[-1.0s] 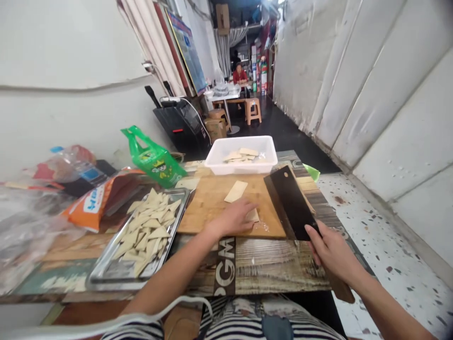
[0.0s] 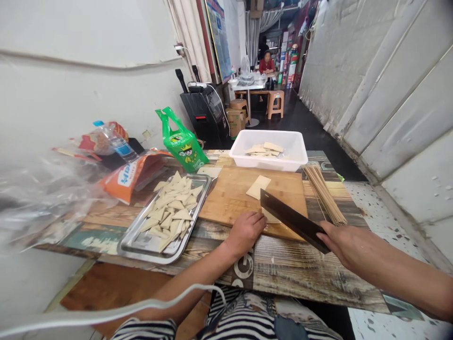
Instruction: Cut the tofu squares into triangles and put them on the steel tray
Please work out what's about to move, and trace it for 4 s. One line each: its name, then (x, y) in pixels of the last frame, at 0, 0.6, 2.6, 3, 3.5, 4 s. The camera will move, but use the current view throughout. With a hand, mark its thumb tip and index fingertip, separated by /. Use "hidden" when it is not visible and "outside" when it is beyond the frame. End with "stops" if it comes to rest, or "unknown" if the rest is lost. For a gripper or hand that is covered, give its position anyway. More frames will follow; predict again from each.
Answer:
black cleaver with wooden handle: (297, 223) (312, 203) (311, 211) (311, 208) (284, 194) (283, 191)
left hand: (266, 225)/(268, 222) (269, 224)/(277, 212) (201, 185)/(201, 184) (263, 196)/(253, 192) (258, 197)/(252, 195) (258, 198)/(252, 195)
right hand: (318, 235)/(325, 241) (331, 226)/(338, 234) (323, 227)/(329, 247) (323, 220)/(324, 232) (297, 198)/(302, 202) (296, 192)/(300, 197)

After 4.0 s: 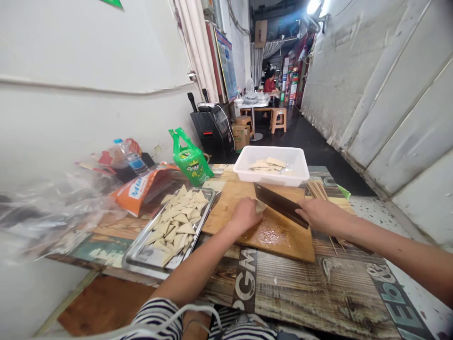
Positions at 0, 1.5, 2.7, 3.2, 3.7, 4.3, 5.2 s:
black cleaver with wooden handle: (285, 207) (292, 237) (315, 228) (316, 229) (316, 231) (323, 226) (287, 221)
rectangular tofu slice: (261, 205) (265, 195) (265, 195) (265, 195) (265, 195) (269, 194) (267, 224)
left hand: (260, 213)/(254, 210) (264, 242)/(268, 238) (268, 242)/(276, 231) (206, 201)/(210, 194) (191, 193)/(193, 189) (270, 203)/(269, 195) (267, 237)/(269, 229)
right hand: (298, 209)/(302, 213) (313, 246)/(321, 255) (339, 256)/(336, 257) unknown

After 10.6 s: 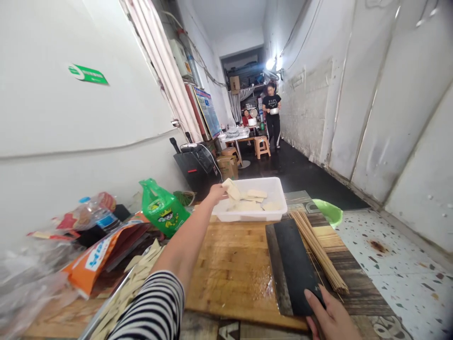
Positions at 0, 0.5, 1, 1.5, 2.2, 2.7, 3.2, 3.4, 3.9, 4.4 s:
black cleaver with wooden handle: (293, 271) (294, 271) (292, 270) (282, 277) (281, 288) (279, 276) (274, 294) stops
rectangular tofu slice: (231, 189) (232, 247) (236, 241) (229, 250) stops
pale tofu slice: (233, 192) (238, 244) (239, 238) (255, 277) (253, 285) (248, 287) (249, 291) stops
left hand: (232, 185)/(231, 187) (240, 224)/(239, 231) (238, 249)/(233, 238) (263, 305)/(254, 294) (256, 302)/(255, 289) (245, 305)/(250, 298) (246, 307)/(251, 295) (246, 307)/(251, 296) stops
right hand: (300, 289)/(303, 303) (302, 288)/(310, 297) (300, 287)/(311, 297) (306, 298)/(312, 303) (303, 302)/(311, 308) (303, 297)/(311, 301) (299, 312)/(305, 315) (299, 312)/(306, 316) (299, 310)/(308, 316) (299, 314)/(309, 320)

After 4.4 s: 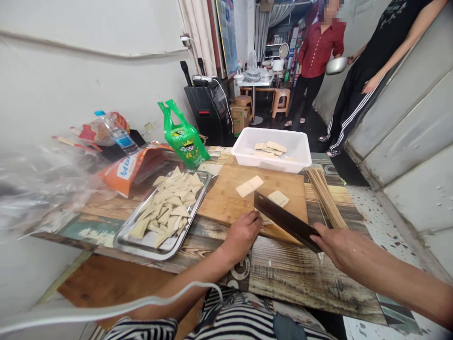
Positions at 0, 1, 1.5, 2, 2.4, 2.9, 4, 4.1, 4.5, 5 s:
black cleaver with wooden handle: (290, 223) (312, 211) (315, 215) (319, 220) (333, 218) (297, 214) (293, 215) (293, 214) (292, 216) (304, 205)
pale tofu square: (278, 198) (278, 198) (278, 198) (278, 198) (281, 200) (270, 211) (270, 212) stops
left hand: (263, 225)/(265, 222) (268, 226)/(276, 217) (235, 201)/(239, 196) (186, 186)/(185, 181) (286, 207)/(282, 194) (266, 224)/(268, 217) (265, 224)/(268, 217) (264, 224)/(268, 217) (264, 224)/(269, 217) (270, 221)/(268, 211)
right hand: (313, 236)/(318, 241) (333, 240)/(329, 236) unknown

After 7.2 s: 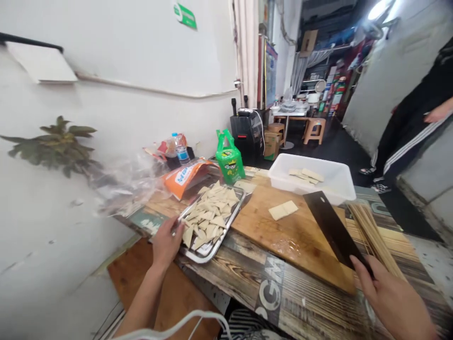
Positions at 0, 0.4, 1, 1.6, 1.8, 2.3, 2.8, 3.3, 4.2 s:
black cleaver with wooden handle: hidden (319, 222) (307, 221) (302, 218) (305, 217) (335, 252) (335, 259) (333, 259) (330, 238)
rectangular tofu slice: (283, 210) (283, 210) (282, 210) (280, 212) (282, 218) (303, 243) (302, 243) (301, 245) (296, 239)
left hand: (180, 223)/(180, 217) (278, 220)/(276, 208) (282, 215)/(278, 208) (282, 216)/(278, 212) (285, 227)/(287, 214) (302, 255)/(302, 254) (300, 256)/(303, 251) (300, 256)/(303, 251) (292, 247)/(299, 240)

